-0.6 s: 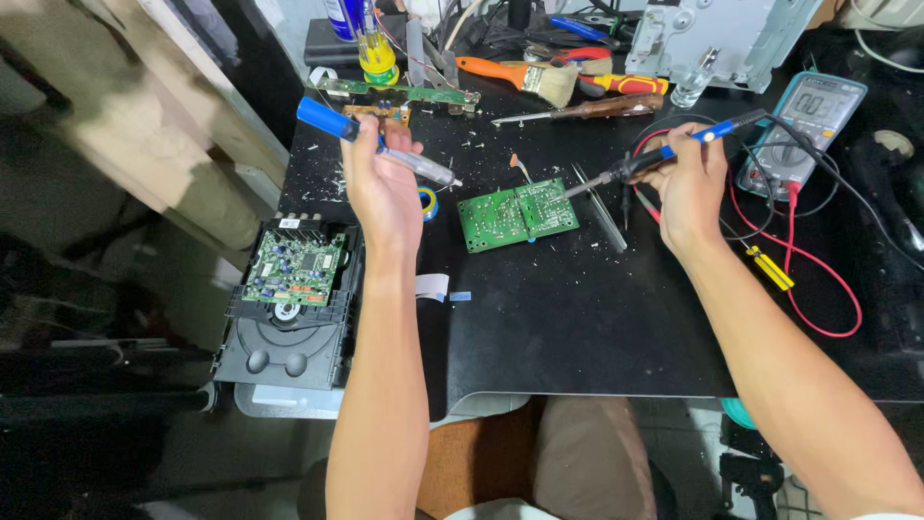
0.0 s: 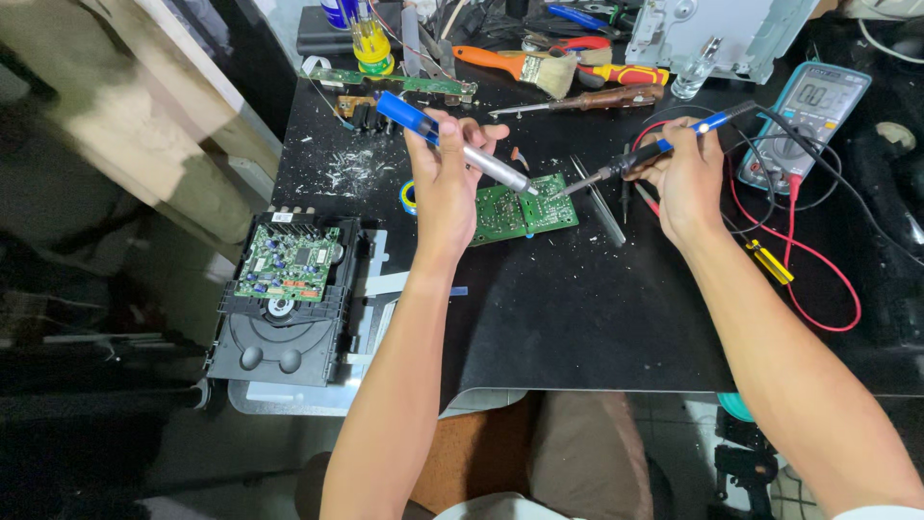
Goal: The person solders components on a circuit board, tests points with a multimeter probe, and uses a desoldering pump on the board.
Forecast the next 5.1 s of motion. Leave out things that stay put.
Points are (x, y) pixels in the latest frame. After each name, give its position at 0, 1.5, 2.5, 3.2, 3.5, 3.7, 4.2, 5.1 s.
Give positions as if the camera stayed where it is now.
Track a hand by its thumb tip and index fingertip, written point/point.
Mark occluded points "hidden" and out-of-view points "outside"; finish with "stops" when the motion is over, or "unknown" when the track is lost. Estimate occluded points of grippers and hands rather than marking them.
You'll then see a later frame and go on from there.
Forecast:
blue and silver desoldering pump: (456, 146) (493, 151) (392, 144) (451, 145) (473, 151) (476, 151) (490, 154) (428, 148)
left hand: (449, 123)/(449, 120) (496, 137)/(493, 130) (337, 127)/(384, 135) (450, 127)/(451, 124) (472, 134)/(475, 131) (475, 136)/(480, 134) (496, 139)/(498, 141) (378, 121)/(417, 116)
right hand: (671, 128)/(670, 128) (673, 132)/(672, 133) (675, 128)/(675, 128) (671, 132)/(669, 131) (671, 132)/(669, 132) (671, 133)/(669, 132) (670, 134)/(669, 132) (701, 118)/(697, 118)

